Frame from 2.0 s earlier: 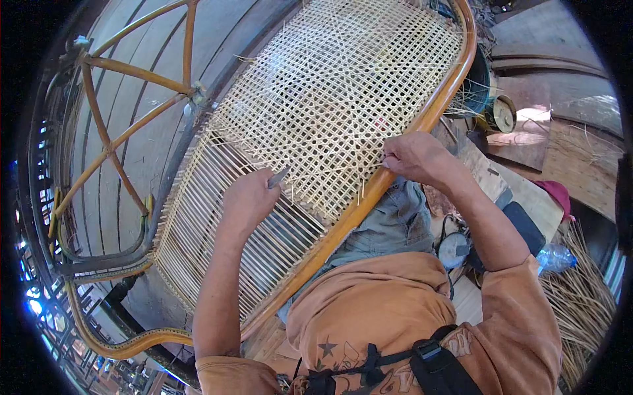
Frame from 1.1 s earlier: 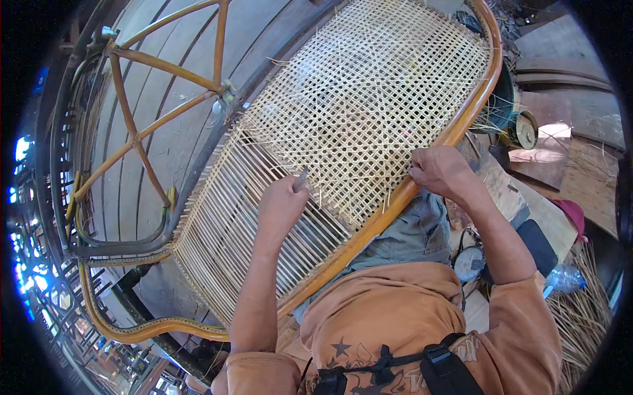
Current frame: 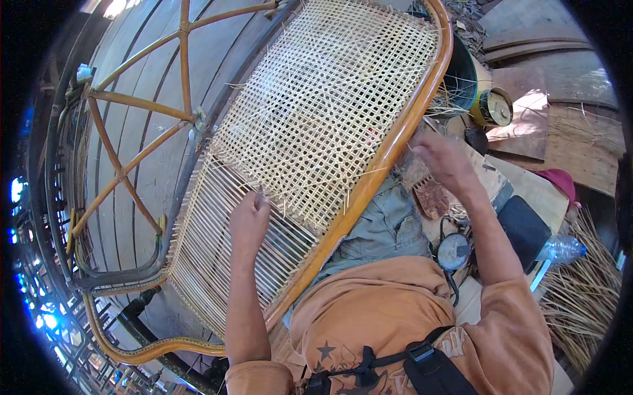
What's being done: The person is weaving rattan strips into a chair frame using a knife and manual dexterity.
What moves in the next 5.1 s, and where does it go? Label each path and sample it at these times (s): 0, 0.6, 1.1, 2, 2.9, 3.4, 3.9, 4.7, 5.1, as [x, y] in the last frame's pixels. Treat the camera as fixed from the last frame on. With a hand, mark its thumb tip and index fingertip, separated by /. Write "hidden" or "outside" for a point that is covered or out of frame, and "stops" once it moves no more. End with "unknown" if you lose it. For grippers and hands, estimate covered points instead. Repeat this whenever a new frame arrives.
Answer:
knife with dark wrapped handle: [259, 197] [322, 170] [326, 172] [335, 160] [353, 161] [348, 162] [345, 160] [341, 167] [343, 167]
black loop-handled scissors: [450, 284] [450, 284] [450, 284] [459, 282] [387, 188] [426, 214] [440, 250] [455, 265] [455, 265]
thin white cigarette-like stick: hidden hidden hidden hidden hidden hidden hidden [436, 157] [374, 178]
left hand: [265, 200]/[259, 205] [333, 174]/[327, 172] [337, 180]/[334, 182] [343, 167]/[342, 171] [361, 175]/[360, 178] [359, 175]/[358, 178] [359, 172]/[355, 177] [353, 176]/[351, 181] [355, 176]/[353, 180]
right hand: [416, 153]/[420, 152] [444, 234]/[447, 232] [467, 235]/[467, 233] [452, 285]/[453, 272] [377, 197]/[397, 195] [413, 220]/[426, 217] [433, 243]/[440, 232] [442, 173]/[444, 168] [379, 192]/[385, 192]

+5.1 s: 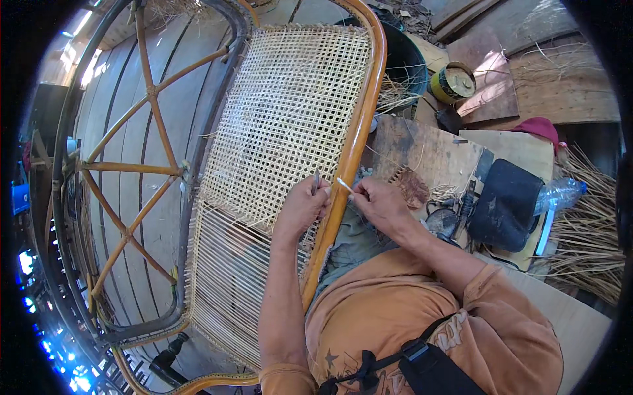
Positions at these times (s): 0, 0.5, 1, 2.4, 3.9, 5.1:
knife with dark wrapped handle: [315, 184] [316, 181] [315, 183] [314, 174] [305, 191] [299, 187]
thin white cigarette-like stick: [345, 186] [337, 185] [336, 186] [408, 139] [428, 120] [333, 161]
left hand: [328, 189]/[328, 193] [329, 187]/[329, 193] [328, 188]/[328, 193] [319, 184]/[312, 188] [310, 195]/[295, 201] [308, 197]/[296, 203]
right hand: [354, 197]/[360, 196] [345, 194]/[352, 194] [344, 194]/[351, 192] [414, 152]/[417, 151] [435, 137]/[431, 131] [332, 180]/[331, 158]

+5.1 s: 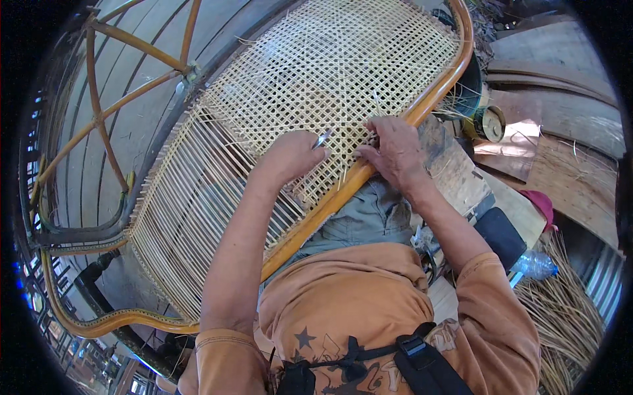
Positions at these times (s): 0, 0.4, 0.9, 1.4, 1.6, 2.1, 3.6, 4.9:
knife with dark wrapped handle: [321, 139] [323, 142] [288, 147] [334, 128] [386, 131] [397, 121] [278, 141] [233, 141]
thin white cigarette-like stick: [373, 131] [452, 127] [448, 154] hidden hidden hidden hidden hidden
left hand: [327, 153]/[309, 154] [326, 157]/[306, 155] [294, 157]/[277, 161] [358, 122]/[360, 127] [335, 135]/[317, 142] [308, 157]/[295, 161] [294, 145]/[289, 145] [273, 132]/[252, 137]
right hand: [362, 149]/[373, 127] [455, 151]/[454, 139] [450, 153]/[452, 144] [340, 177]/[336, 158] [370, 152]/[374, 133] [370, 137]/[377, 118] [332, 158]/[338, 156] [341, 151]/[344, 150]

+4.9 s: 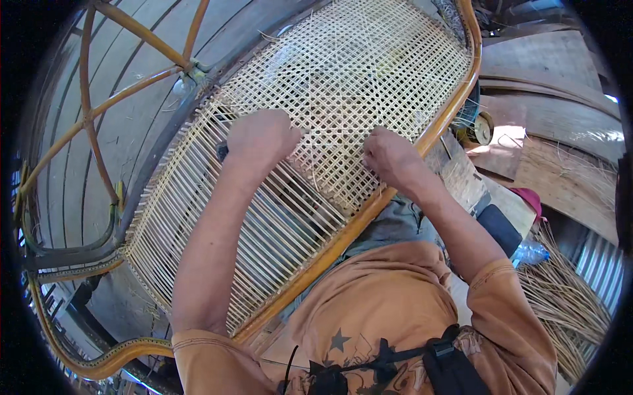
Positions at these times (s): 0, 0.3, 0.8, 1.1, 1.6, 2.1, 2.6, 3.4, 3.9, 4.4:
knife with dark wrapped handle: [259, 144] [332, 146] [319, 146] [327, 135] [294, 133] [305, 122] [292, 128] [224, 140] [265, 139] [301, 125]
left hand: [308, 136]/[280, 141] [336, 155]/[319, 154] [311, 157]/[303, 156] [331, 149]/[314, 152] [338, 150]/[334, 150] [344, 154]/[342, 153] [334, 153]/[332, 152] [306, 144]/[280, 144] [319, 151]/[312, 153] [332, 157]/[328, 153]
right hand: [371, 157]/[373, 156] [368, 161]/[371, 159] [364, 152]/[366, 150] [351, 159]/[353, 157] [363, 168]/[368, 167] [362, 171]/[367, 171] [363, 174]/[366, 176] [348, 149]/[351, 149] [354, 164]/[359, 169] [352, 169]/[359, 169]

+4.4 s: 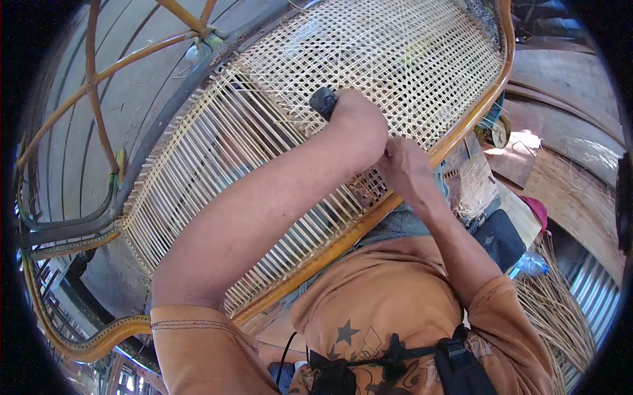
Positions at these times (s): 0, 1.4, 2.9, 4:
knife with dark wrapped handle: [325, 103] [266, 121] [291, 101] [337, 122]
left hand: [356, 141]/[351, 135] [332, 135]/[318, 134] [336, 133]/[335, 130] [323, 135]/[316, 132]
right hand: [374, 156]/[380, 156] [360, 145]/[367, 152] [357, 147]/[368, 150] [367, 134]/[368, 132]

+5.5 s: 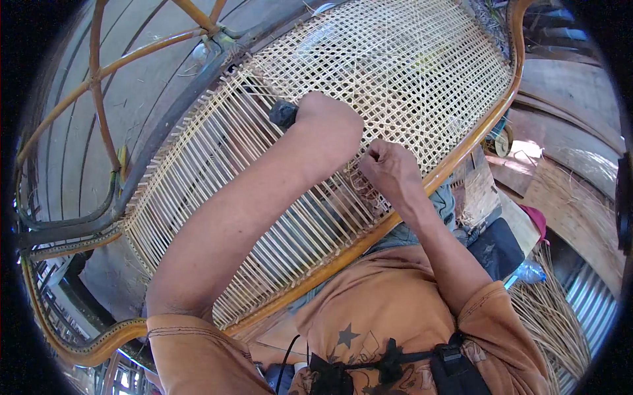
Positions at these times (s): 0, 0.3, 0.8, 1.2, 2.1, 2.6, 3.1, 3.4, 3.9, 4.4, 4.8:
knife with dark wrapped handle: [285, 115] [320, 109] [302, 100] [304, 102] [328, 133] [326, 146] [304, 136] [252, 116] [284, 98] [320, 85] [285, 70]
left hand: [337, 138]/[332, 138] [349, 149]/[344, 144] [341, 141]/[340, 138] [344, 140]/[340, 138] [334, 142]/[314, 134] [324, 153]/[310, 151] [302, 134]/[289, 135] [316, 131]/[305, 132] [329, 132]/[326, 132] [346, 137]/[347, 136] [337, 117]/[335, 114]
right hand: [365, 159]/[370, 160] [364, 159]/[366, 156] [369, 156]/[373, 158] [364, 157]/[370, 157] [400, 148]/[400, 152] [396, 151]/[393, 151] [342, 155]/[341, 149] [346, 152]/[344, 143] [364, 166]/[353, 146] [358, 159]/[351, 147] [363, 156]/[356, 150]

